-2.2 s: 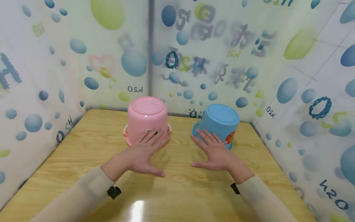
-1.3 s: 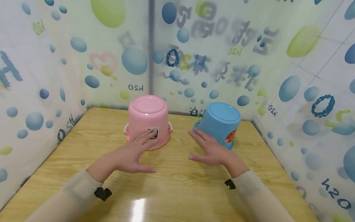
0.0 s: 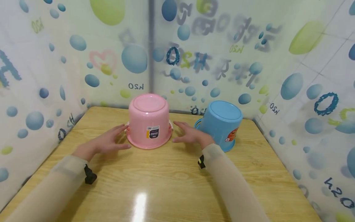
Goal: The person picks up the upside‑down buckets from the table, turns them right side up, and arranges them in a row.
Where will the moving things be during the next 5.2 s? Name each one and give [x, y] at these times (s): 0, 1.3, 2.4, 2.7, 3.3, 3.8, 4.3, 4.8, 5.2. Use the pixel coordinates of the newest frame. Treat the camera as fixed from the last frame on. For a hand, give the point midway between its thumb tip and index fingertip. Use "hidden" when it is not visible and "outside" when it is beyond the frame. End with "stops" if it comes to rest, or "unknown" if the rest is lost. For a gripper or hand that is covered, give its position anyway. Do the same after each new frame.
pink plastic bucket: [149, 121] [149, 121] [149, 121] [149, 119] [147, 115] [148, 109] [148, 106] [147, 109] [146, 109]
left hand: [126, 135] [129, 135] [129, 134] [128, 133] [127, 131] [124, 124] [122, 116] [121, 111] [118, 108]
right hand: [170, 130] [163, 132] [163, 132] [163, 132] [164, 129] [164, 125] [167, 118] [169, 108] [169, 107]

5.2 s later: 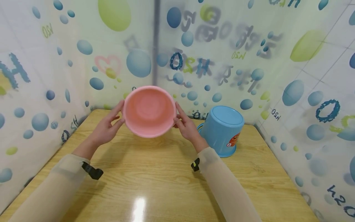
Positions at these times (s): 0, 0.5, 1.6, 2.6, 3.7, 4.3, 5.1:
pink plastic bucket: [150, 112] [149, 112] [145, 119] stops
left hand: [122, 111] [122, 107] [117, 105] [117, 107] [117, 107] [115, 108] [138, 122]
right hand: [172, 110] [172, 109] [166, 106] [162, 108] [162, 108] [165, 108] [191, 127]

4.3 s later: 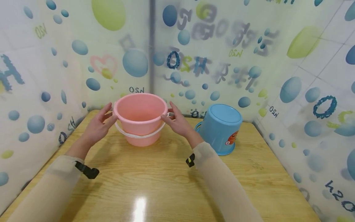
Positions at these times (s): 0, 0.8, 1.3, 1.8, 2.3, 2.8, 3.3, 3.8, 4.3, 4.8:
left hand: [112, 109] [135, 123] [162, 150] [178, 154] [193, 145] [198, 143] [196, 141] [194, 137] stops
right hand: [163, 108] [189, 126] [212, 139] [238, 132] [241, 133] [232, 140] [230, 143] [228, 146] stops

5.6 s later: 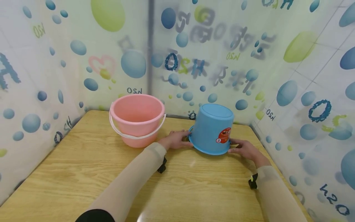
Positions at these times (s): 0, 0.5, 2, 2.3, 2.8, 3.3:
blue plastic bucket: [212, 129] [214, 127] [216, 117] [215, 118] [214, 122] [210, 127]
left hand: [190, 138] [188, 134] [189, 118] [188, 117] stops
right hand: [225, 145] [227, 144] [237, 119] [237, 120] [236, 119] [232, 119]

